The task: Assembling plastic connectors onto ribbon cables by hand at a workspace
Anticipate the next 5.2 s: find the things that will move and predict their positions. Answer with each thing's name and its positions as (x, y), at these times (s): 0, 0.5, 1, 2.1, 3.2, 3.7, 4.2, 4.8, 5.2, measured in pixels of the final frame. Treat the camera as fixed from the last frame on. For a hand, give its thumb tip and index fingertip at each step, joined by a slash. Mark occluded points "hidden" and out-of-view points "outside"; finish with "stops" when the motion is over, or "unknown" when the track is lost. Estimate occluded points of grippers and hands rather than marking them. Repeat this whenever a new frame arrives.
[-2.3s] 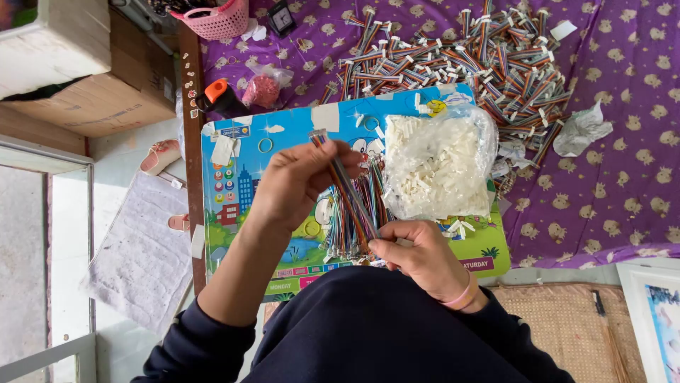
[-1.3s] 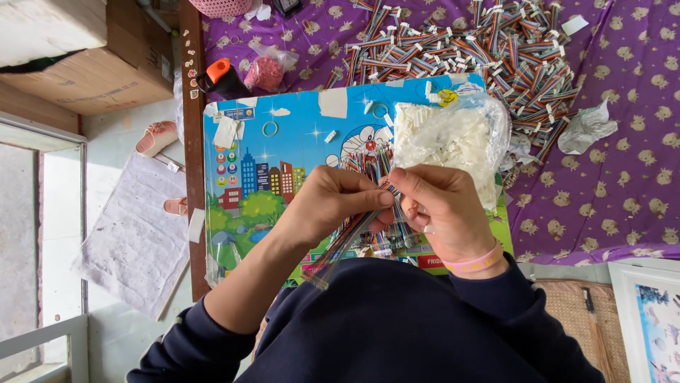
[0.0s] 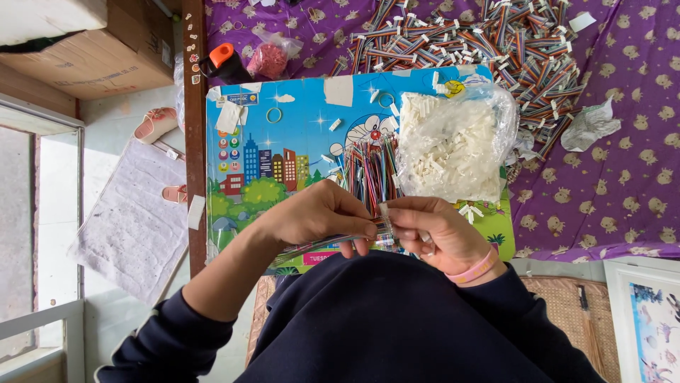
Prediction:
multicolored ribbon cable: (329, 239) (326, 231) (323, 229) (324, 231) (326, 222) (268, 176) stops
small white plastic connector: (385, 214) (395, 213) (390, 213) (387, 213) (383, 204) (302, 162) stops
handful of white plastic connectors: (427, 251) (437, 237) (434, 240) hidden hidden (436, 217) (430, 231) (422, 251) hidden
left hand: (376, 232)/(377, 237) (377, 231)/(376, 235) (377, 227)/(376, 232) (377, 216)/(375, 229) (375, 211)/(364, 229) (372, 202)/(356, 212) (381, 197)/(370, 213) (392, 209)/(403, 216) (388, 204)/(383, 223)
right hand: (394, 215)/(382, 210) (402, 216)/(389, 205) (394, 216)/(383, 207) (389, 219)/(385, 214) (382, 211)/(382, 204) (415, 178)/(402, 191) (377, 218)/(370, 221) (386, 220)/(396, 232) (386, 233)/(400, 250)

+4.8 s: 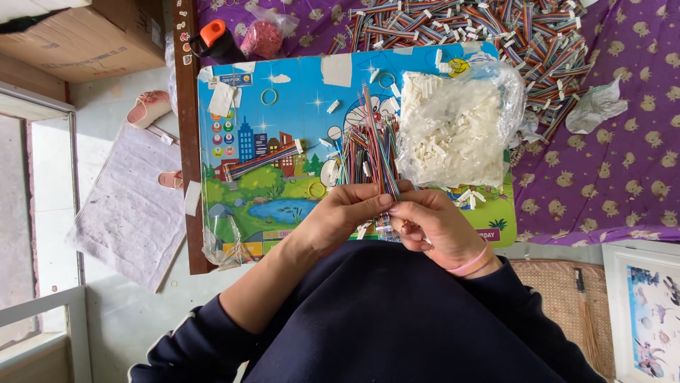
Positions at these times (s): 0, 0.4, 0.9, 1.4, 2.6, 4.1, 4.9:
multicolored ribbon cable: (379, 149) (376, 150) (366, 193) (366, 222) (341, 242) (325, 235) (320, 233)
handful of white plastic connectors: (425, 238) hidden hidden hidden hidden (438, 234) (418, 220)
left hand: (394, 195)/(406, 202) (390, 190)/(384, 210) (389, 139)/(392, 154) (406, 183)/(407, 197) (387, 237)/(389, 238) (379, 227)/(376, 234) (372, 224)/(368, 239)
right hand: (388, 207)/(398, 219) (388, 220)/(402, 237) (403, 206)/(397, 219) (409, 161)/(408, 183) (389, 216)/(375, 205) (394, 217)/(389, 208) (378, 221)/(375, 218)

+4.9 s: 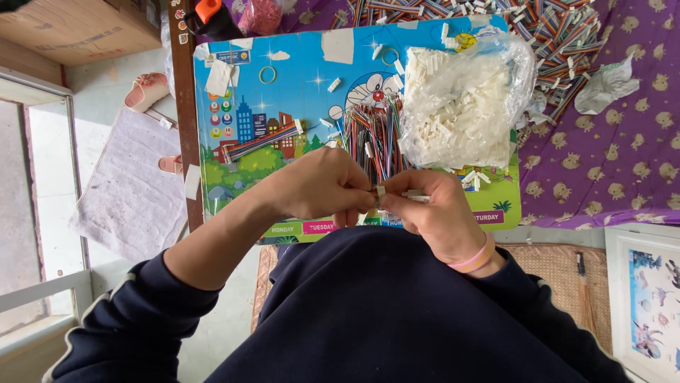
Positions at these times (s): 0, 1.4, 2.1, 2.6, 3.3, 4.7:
multicolored ribbon cable: (319, 211) (269, 152) stops
multicolored ribbon cable: hidden hidden (391, 138) (428, 117) (381, 125) (367, 196)
small white plastic connector: (380, 193) (307, 136) stops
handful of white plastic connectors: (420, 198) hidden (439, 208) hidden hidden (445, 196)
left hand: (373, 201)/(368, 217) (382, 171)/(379, 182) (383, 144)/(396, 162) (360, 126)/(376, 139) (393, 161)/(398, 177) (409, 162)/(411, 181)
right hand: (379, 199)/(376, 196) (392, 178)/(410, 171) (403, 169)/(399, 172) (426, 191)/(431, 204) (393, 186)/(388, 191) (418, 135)/(405, 139)

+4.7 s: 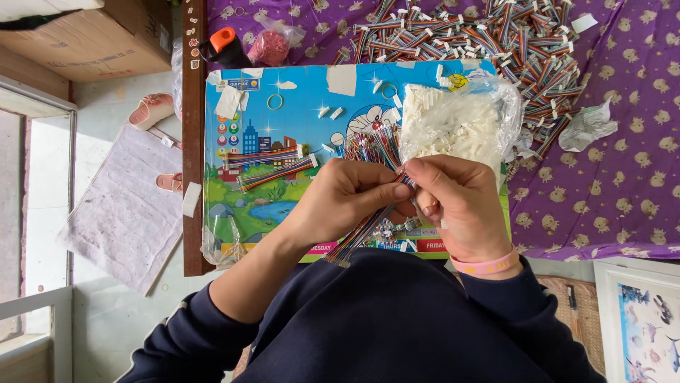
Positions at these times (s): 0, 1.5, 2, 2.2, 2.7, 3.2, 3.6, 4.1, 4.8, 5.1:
multicolored ribbon cable: (370, 219) (355, 226) (349, 227) (339, 214) (337, 235) (332, 246) (326, 244) (322, 243) (324, 246) (323, 249)
small white plastic connector: hidden hidden hidden hidden (388, 194) (381, 213) (389, 217) (386, 222) (385, 222) (377, 225)
handful of white plastic connectors: (442, 222) (428, 227) (424, 233) (410, 204) (411, 222) (423, 231) (434, 239) (431, 245) (430, 247) hidden
left hand: (410, 189)/(411, 207) (399, 191)/(398, 202) (391, 198)/(393, 208) (374, 186)/(377, 193) (378, 218)/(381, 224) (379, 241)/(382, 241) (375, 239)/(378, 239) (374, 239)/(375, 240) (376, 238)/(373, 245) (371, 236)/(368, 248)
right hand: (418, 165)/(406, 168) (399, 164)/(390, 176) (398, 171)/(389, 187) (416, 174)/(392, 169) (391, 202)/(378, 186) (392, 220)/(379, 213) (398, 221)/(385, 214) (392, 229)/(384, 216) (389, 226)/(385, 217) (379, 232)/(377, 223)

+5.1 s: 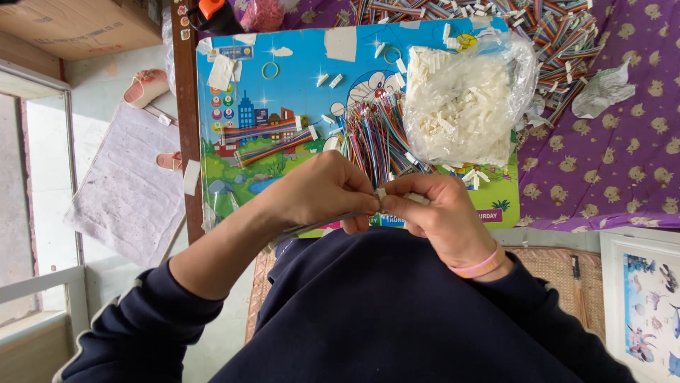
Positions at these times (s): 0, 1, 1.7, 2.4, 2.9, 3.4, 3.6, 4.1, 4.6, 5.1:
multicolored ribbon cable: (324, 220) (324, 181) (252, 127) stops
multicolored ribbon cable: hidden hidden hidden (381, 172) (418, 144) (409, 113) (400, 123) (379, 139) (375, 196) (366, 195)
small white plastic connector: (380, 196) (387, 174) (290, 114) stops
left hand: (373, 207)/(371, 219) (374, 178)/(369, 196) (368, 180)/(365, 187) (382, 155)/(384, 168) (353, 137)/(379, 151) (412, 173)/(415, 184) (403, 174)/(395, 194) (377, 97)/(392, 112) (410, 152)/(409, 164) (410, 158)/(411, 170)
right hand: (382, 202)/(380, 194) (387, 179)/(385, 173) (382, 195)/(395, 202) (396, 176)/(385, 205) (420, 204)/(445, 218) (402, 185)/(408, 203) (393, 197)/(405, 215) (392, 207)/(410, 231) (422, 131)/(409, 160) (418, 134)/(406, 156)

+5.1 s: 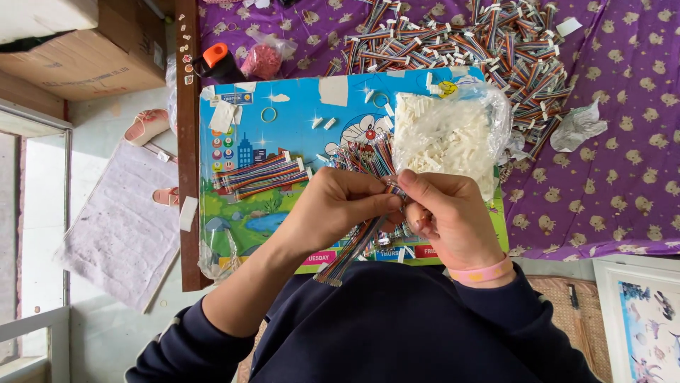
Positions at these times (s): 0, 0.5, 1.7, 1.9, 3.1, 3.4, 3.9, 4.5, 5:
multicolored ribbon cable: (359, 234) (338, 215) (326, 245) (325, 245) (322, 249) (323, 241) (319, 249) (320, 233) (263, 171)
small white plastic connector: hidden hidden (388, 221) (390, 228) (386, 228) (385, 219) (376, 234) (377, 212) (282, 141)
handful of white plastic connectors: hidden (410, 215) (435, 244) (437, 248) (437, 246) (430, 223) (416, 236) hidden hidden
left hand: (399, 200)/(400, 210) (364, 182)/(370, 192) (372, 241)/(375, 245) (374, 244)/(375, 247) (375, 246)/(374, 251) (377, 232)/(375, 244) (364, 242)/(364, 255) (369, 224)/(357, 236) (325, 186)/(319, 171)
right hand: (405, 176)/(396, 196) (415, 202)/(386, 181) (397, 224)/(383, 215) (398, 230)/(384, 218) (393, 230)/(384, 223) (388, 225)/(384, 216) (378, 236)/(374, 231) (379, 221)/(378, 212) (365, 229)/(373, 233)

